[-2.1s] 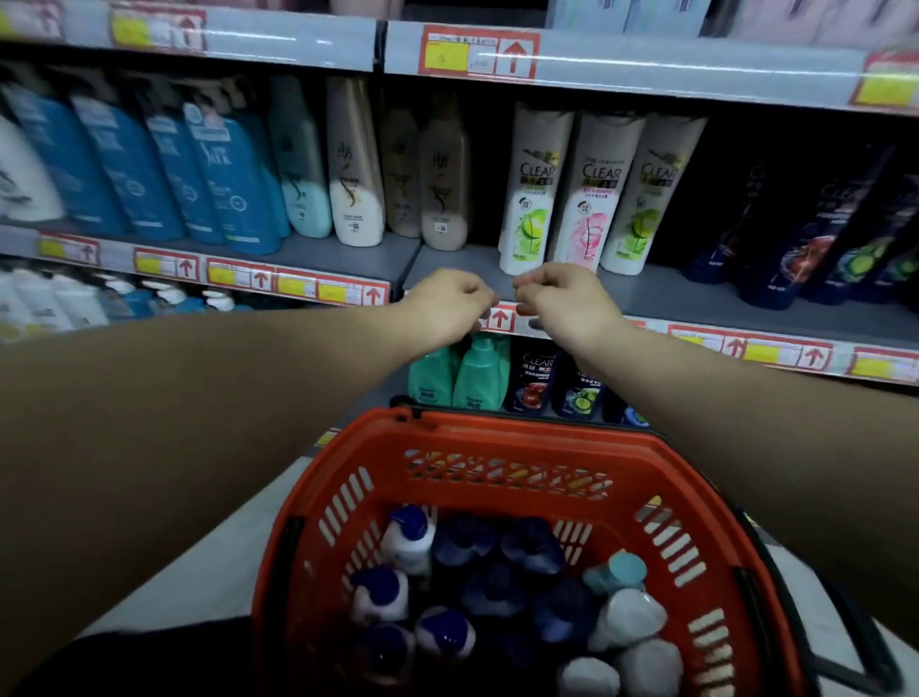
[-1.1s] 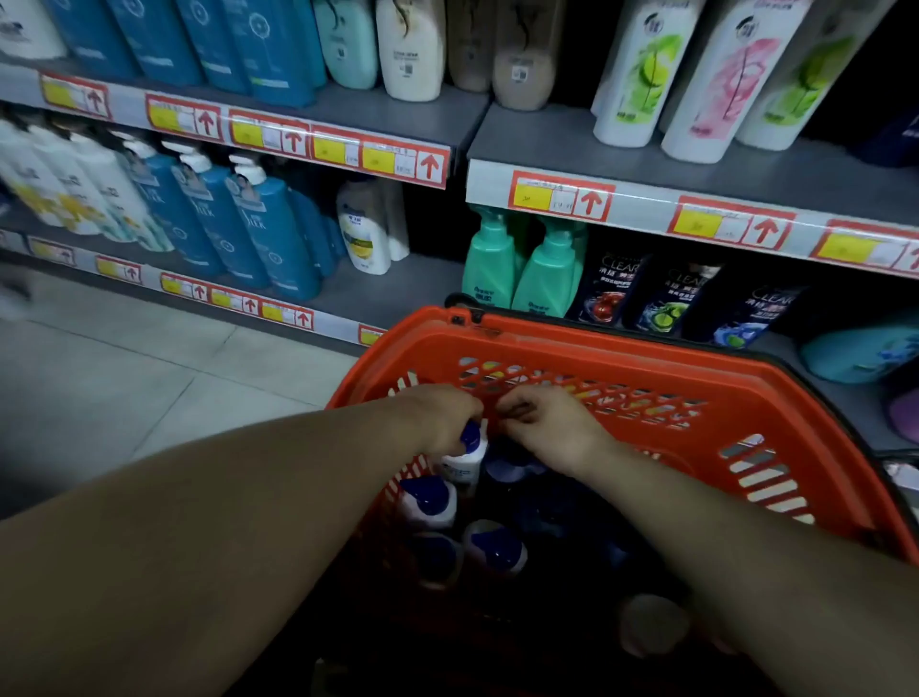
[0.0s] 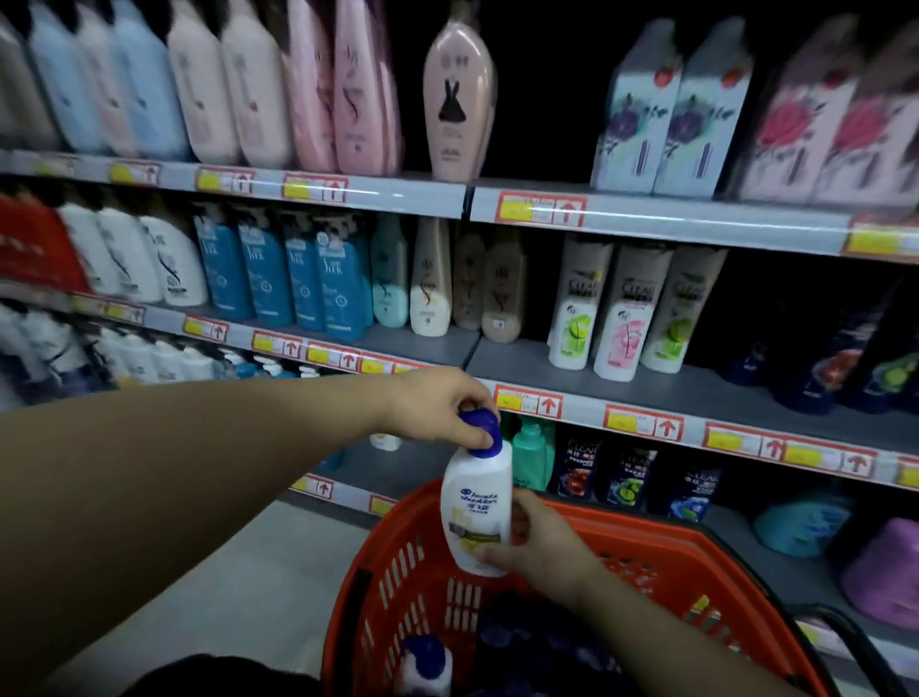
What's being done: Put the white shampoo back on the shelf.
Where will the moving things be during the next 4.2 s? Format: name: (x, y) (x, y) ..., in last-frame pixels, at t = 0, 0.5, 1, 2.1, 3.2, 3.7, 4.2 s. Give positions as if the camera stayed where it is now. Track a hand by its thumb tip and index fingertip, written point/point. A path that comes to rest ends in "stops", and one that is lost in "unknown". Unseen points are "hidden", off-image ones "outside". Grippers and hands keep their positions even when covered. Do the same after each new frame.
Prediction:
white shampoo bottle with yellow label: (477, 500) (553, 460) (573, 465) (356, 427) (369, 421) stops
left hand: (493, 441)/(498, 422) (536, 472)/(541, 432) (547, 513)/(545, 471) (345, 452)/(350, 427) (368, 448)/(369, 439) (353, 452)/(356, 454) (394, 403)/(398, 410)
right hand: (477, 554)/(486, 499) (539, 510)/(544, 463) (555, 518)/(558, 470) (347, 463)/(359, 434) (368, 445)/(375, 432) (371, 447)/(384, 442) (416, 417)/(414, 417)

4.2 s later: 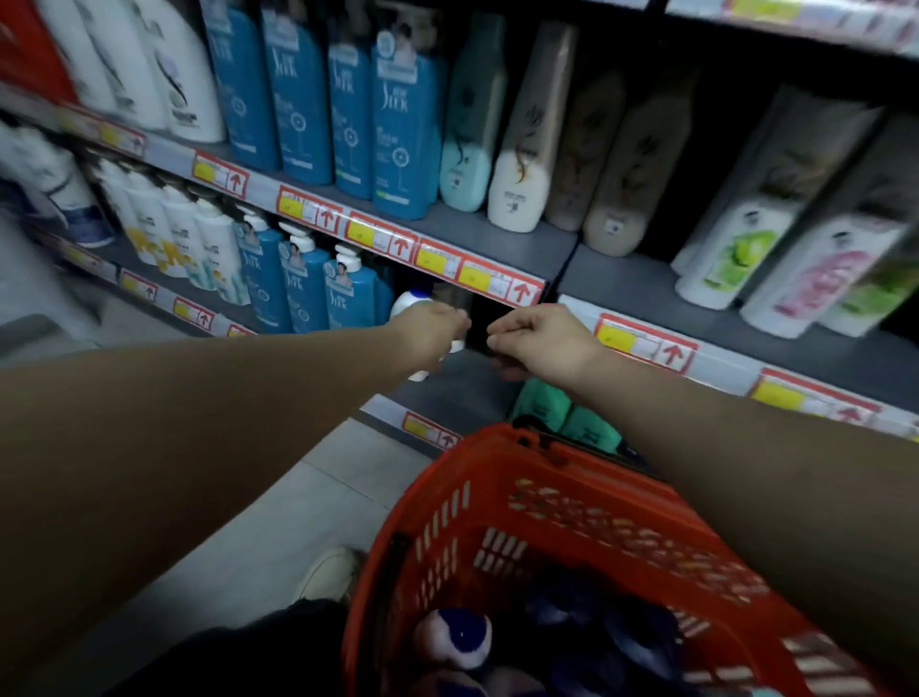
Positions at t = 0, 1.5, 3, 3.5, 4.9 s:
white shampoo bottle with pink label: (452, 638) (480, 646) (796, 553) (725, 477) (423, 335)
left hand: (462, 318)/(463, 328) (502, 620)/(486, 597) (712, 588)/(703, 491) (639, 507)/(662, 434) (415, 357)/(406, 345)
right hand: (490, 343)/(489, 343) (554, 613)/(544, 607) (769, 585)/(757, 483) (681, 519)/(706, 422) (415, 361)/(432, 327)

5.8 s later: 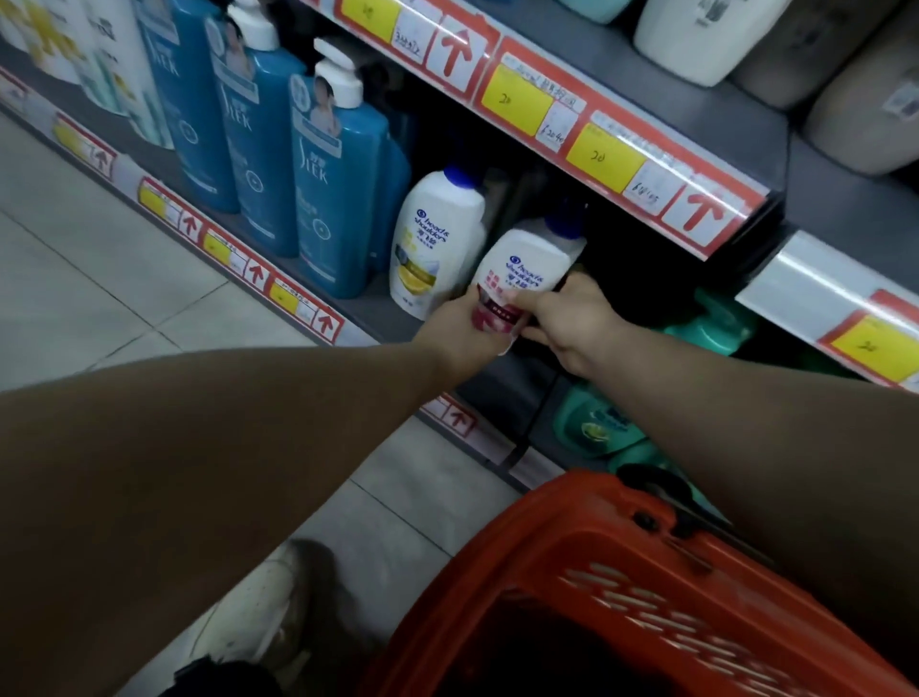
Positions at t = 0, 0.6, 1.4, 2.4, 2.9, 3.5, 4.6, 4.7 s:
white shampoo bottle with pink label: (518, 280) (526, 280) (878, 570) stops
white shampoo bottle with pink label: hidden hidden hidden outside hidden hidden (586, 235) (506, 251)
left hand: (512, 334)/(508, 301) (496, 298)/(501, 294) outside outside unknown
right hand: (503, 297)/(516, 278) (555, 324)/(546, 313) unknown

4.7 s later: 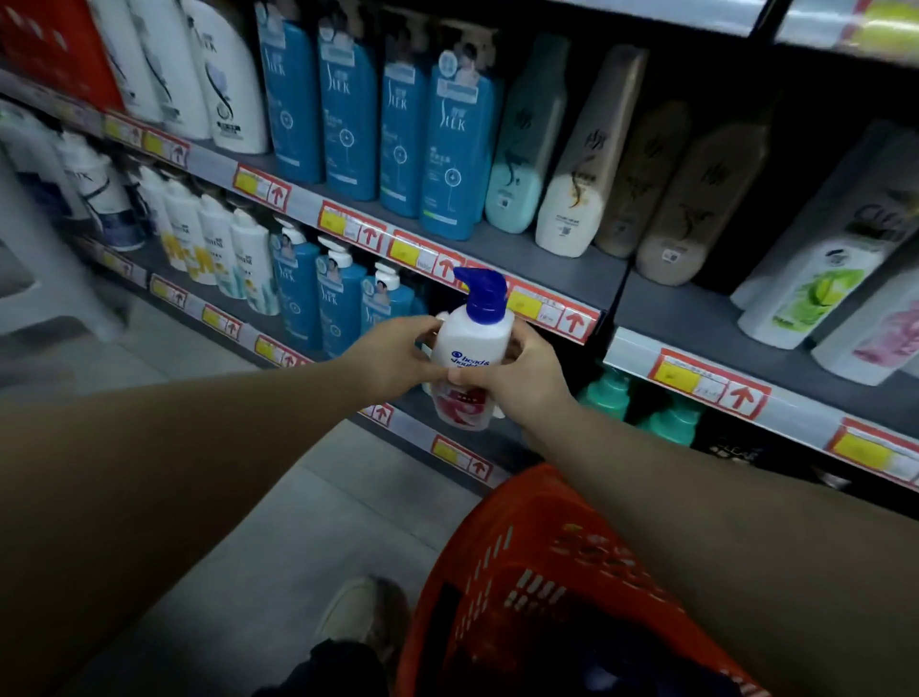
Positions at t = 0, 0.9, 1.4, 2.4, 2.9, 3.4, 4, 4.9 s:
white shampoo bottle with pink label: (471, 359) (486, 378) (498, 376) (495, 372) (505, 397) stops
white shampoo bottle with pink label: outside outside outside outside outside outside outside (747, 650)
left hand: (458, 375)/(462, 335) (484, 398)/(475, 371) (505, 419)/(477, 394) (498, 408)/(478, 403) (534, 347)/(528, 388) outside/(676, 679) outside outside
right hand: (445, 378)/(479, 326) (481, 389)/(500, 357) (473, 387)/(513, 353) (497, 384)/(519, 369) (590, 383)/(591, 384) (743, 647)/(764, 670) outside outside/(781, 634)

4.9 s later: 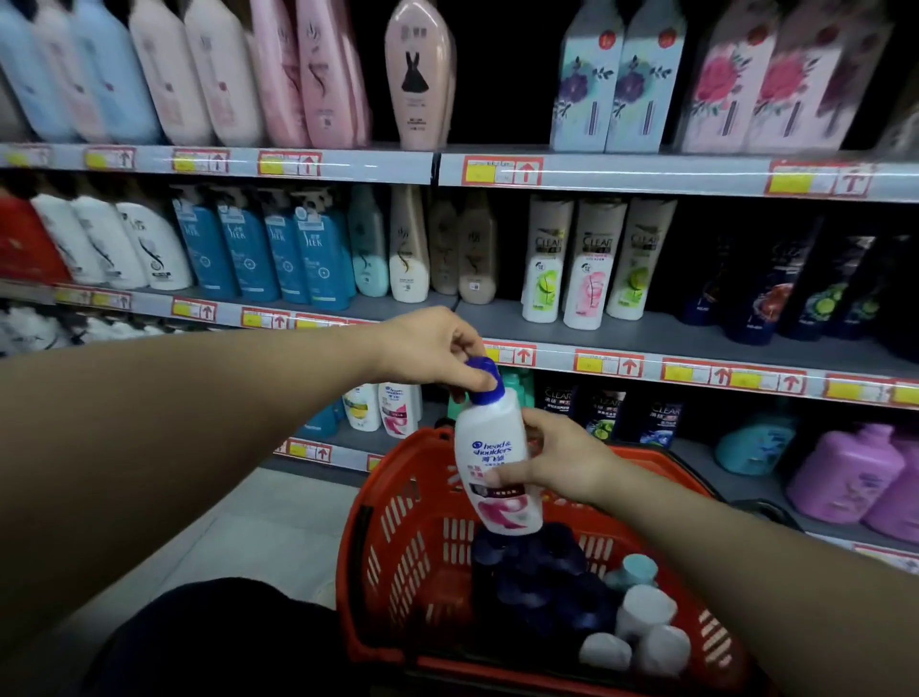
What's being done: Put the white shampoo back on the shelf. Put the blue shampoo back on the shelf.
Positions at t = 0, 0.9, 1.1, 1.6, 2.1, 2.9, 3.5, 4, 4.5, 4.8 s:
white shampoo bottle with pink label: (497, 457) (402, 365) (381, 373) (375, 404) (387, 404) (394, 400) stops
left hand: (497, 383)/(486, 377) (383, 383)/(387, 358) (365, 388)/(363, 367) (364, 411)/(362, 396) (380, 414)/(376, 397) (396, 423)/(384, 399) (394, 414)/(384, 406) (402, 370)/(403, 384) (504, 458)/(493, 475) (521, 519)/(513, 520)
right hand: (483, 487)/(489, 433) (389, 383)/(399, 347) (368, 389)/(379, 361) (370, 417)/(378, 395) (381, 412)/(401, 383) (383, 416)/(400, 381) (394, 407)/(416, 386) (420, 371)/(421, 374) (556, 458)/(559, 466) (572, 519)/(572, 518)

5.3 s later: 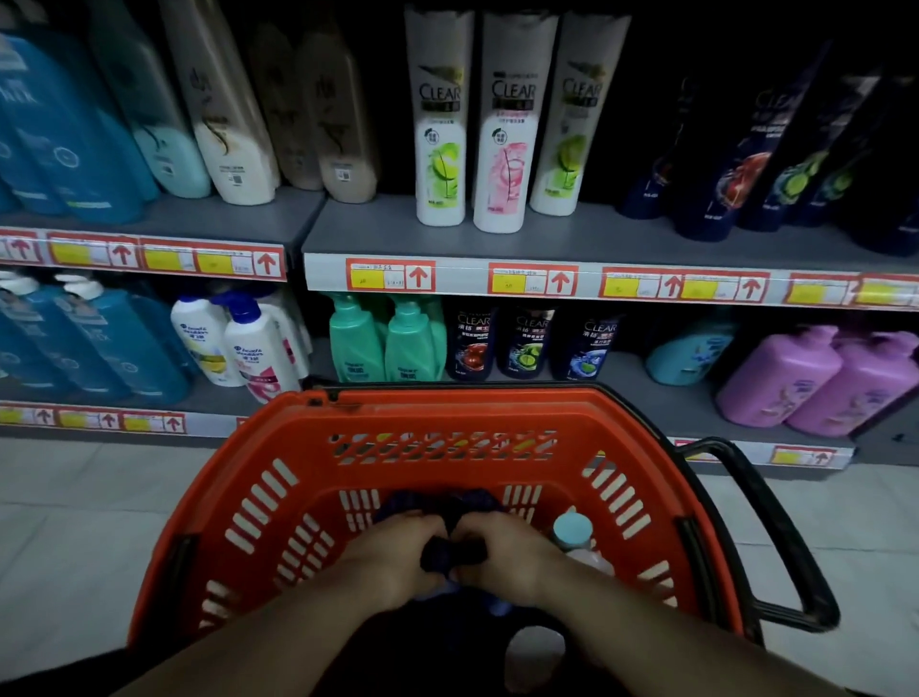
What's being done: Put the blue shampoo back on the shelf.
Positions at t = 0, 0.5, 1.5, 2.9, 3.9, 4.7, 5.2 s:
dark blue Clear shampoo bottle: (452, 572) (438, 564) (500, 520) (515, 427) (553, 512) (571, 342) (545, 363)
red shopping basket: (445, 553) (445, 553) (445, 553) (475, 539) (493, 584) (513, 566) (513, 566)
left hand: (442, 575)/(443, 548) (439, 550)/(435, 521) (511, 433)/(499, 397) (471, 383)/(466, 381) (496, 534)/(494, 466) (551, 363)/(535, 339) (523, 381)/(528, 381)
right hand: (454, 568)/(452, 552) (440, 567)/(440, 519) (481, 529)/(489, 407) (506, 408)/(506, 342) (535, 494)/(541, 452) (573, 358)/(579, 267) (542, 378)/(552, 330)

